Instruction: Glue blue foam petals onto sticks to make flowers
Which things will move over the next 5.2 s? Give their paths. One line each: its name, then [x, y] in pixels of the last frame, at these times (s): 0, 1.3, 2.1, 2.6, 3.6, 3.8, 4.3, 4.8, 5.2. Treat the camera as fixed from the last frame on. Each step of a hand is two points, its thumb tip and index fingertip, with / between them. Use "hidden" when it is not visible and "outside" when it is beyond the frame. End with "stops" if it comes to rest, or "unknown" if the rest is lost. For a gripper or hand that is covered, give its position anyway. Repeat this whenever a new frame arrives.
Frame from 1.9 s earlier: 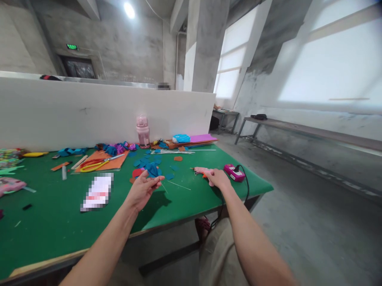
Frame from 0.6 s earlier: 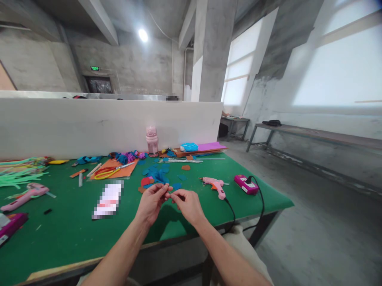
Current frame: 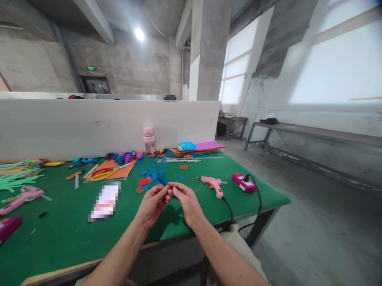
blue foam flower on a stick: [161, 180] [161, 180] [162, 185] [162, 184] [163, 183] [164, 183] [165, 184] [163, 186] [175, 190]
left hand: [169, 188]/[167, 190] [167, 189]/[166, 191] [170, 196]/[169, 192] [169, 196]/[170, 194] [171, 195]/[168, 197] [171, 194]/[170, 197] [173, 196]/[172, 198] [167, 192]/[168, 188] [172, 197]/[176, 195]
right hand: [172, 188]/[167, 185] [171, 197]/[163, 185] [166, 196]/[168, 189] [169, 194]/[168, 190] [174, 185]/[169, 189] [171, 188]/[169, 188] [171, 188]/[171, 189] [182, 183]/[180, 185] [171, 198]/[171, 192]

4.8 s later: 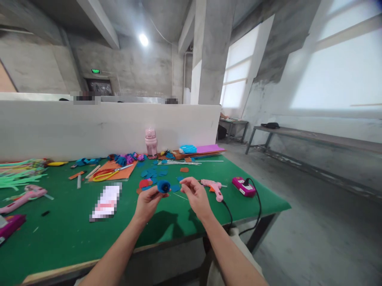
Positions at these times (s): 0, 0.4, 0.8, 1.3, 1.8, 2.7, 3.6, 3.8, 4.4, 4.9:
blue foam flower on a stick: [164, 188] [175, 191] [176, 194] [166, 183] [153, 177] [148, 176] [150, 176] [159, 176] [142, 184] [151, 176]
blue foam petal: hidden [160, 185] [160, 185] [160, 185] [160, 185] [159, 184] [169, 175] [172, 182] [175, 184] [175, 187]
left hand: [167, 194]/[169, 190] [172, 199]/[176, 197] [171, 198]/[176, 197] [169, 191]/[169, 194] [158, 186]/[157, 188] [152, 186]/[151, 187] [154, 184]/[155, 187] [159, 185]/[161, 186] [164, 186]/[164, 188] [169, 187]/[169, 191]
right hand: [183, 185]/[180, 187] [171, 200]/[172, 193] [173, 199]/[173, 194] [183, 185]/[182, 188] [188, 177]/[186, 177] [164, 187]/[164, 186] [174, 177]/[178, 180] [178, 184]/[182, 187] [179, 188]/[184, 191] [179, 189]/[182, 192]

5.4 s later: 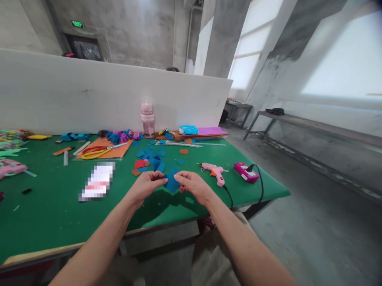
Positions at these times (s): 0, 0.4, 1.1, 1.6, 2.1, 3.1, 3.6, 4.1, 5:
pink hot glue gun: [215, 171] [215, 171] [214, 170] [210, 170] [189, 180] [185, 184] stops
blue foam flower on a stick: [157, 164] [163, 168] [168, 171] stops
blue foam petal: [172, 181] [172, 190] [171, 191] [170, 190] stops
left hand: [170, 179]/[165, 181] [168, 185]/[165, 188] [166, 186]/[164, 189] stops
right hand: [174, 179]/[175, 183] [190, 172]/[194, 176] [215, 174]/[218, 176] [213, 176]/[208, 177] [194, 191]/[189, 181] [191, 193]/[189, 190] stops

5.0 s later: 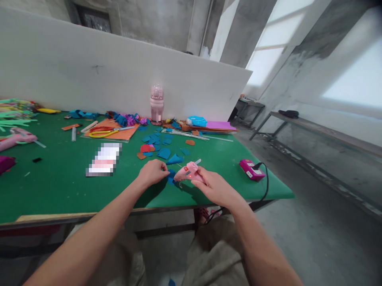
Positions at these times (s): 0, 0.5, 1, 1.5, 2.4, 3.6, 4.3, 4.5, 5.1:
pink hot glue gun: [190, 171] [191, 170] [191, 170] [192, 170] [193, 168] [195, 167] [194, 168] [194, 168] [199, 167]
right hand: [194, 181]/[192, 177] [195, 180]/[193, 176] [196, 180]/[194, 176] [197, 179]/[196, 177] [197, 178]/[195, 174] [199, 177]/[197, 171] [199, 177]/[197, 173] [199, 177]/[197, 173] [202, 175]/[198, 170]

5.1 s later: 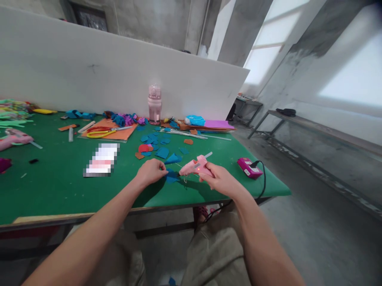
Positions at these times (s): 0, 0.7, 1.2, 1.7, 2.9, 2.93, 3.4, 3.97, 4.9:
pink hot glue gun: [198, 166] [202, 161] [212, 162] [215, 164] stops
blue foam flower on a stick: [172, 159] [163, 153] [163, 153] [164, 153] [175, 140] [175, 140] [180, 150] [167, 146] [166, 147]
blue foam petal: [172, 176] [170, 175] [170, 174] [173, 175] [195, 143] [196, 142] [196, 137] [192, 139] [179, 143]
left hand: [168, 171]/[164, 174] [168, 169]/[163, 173] [169, 168]/[163, 172] [168, 170]/[166, 172] [170, 155]/[172, 154] [170, 154]/[171, 155] [173, 160]/[169, 162] stops
right hand: [200, 174]/[196, 168] [203, 167]/[203, 169] [215, 161]/[218, 167] [171, 167]/[169, 171] [203, 143]/[199, 145] [202, 143]/[198, 145] [204, 137]/[197, 140] [199, 140]/[192, 141] [188, 144]/[178, 145]

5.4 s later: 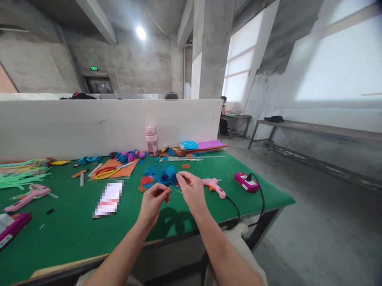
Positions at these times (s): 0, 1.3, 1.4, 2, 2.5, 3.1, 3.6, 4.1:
right hand: [178, 175]/[174, 180] [177, 175]/[174, 179] [178, 175]/[174, 179] [179, 174]/[174, 179] [183, 173]/[179, 179] [179, 175]/[175, 180] [177, 175]/[173, 179] [168, 185]/[168, 179]

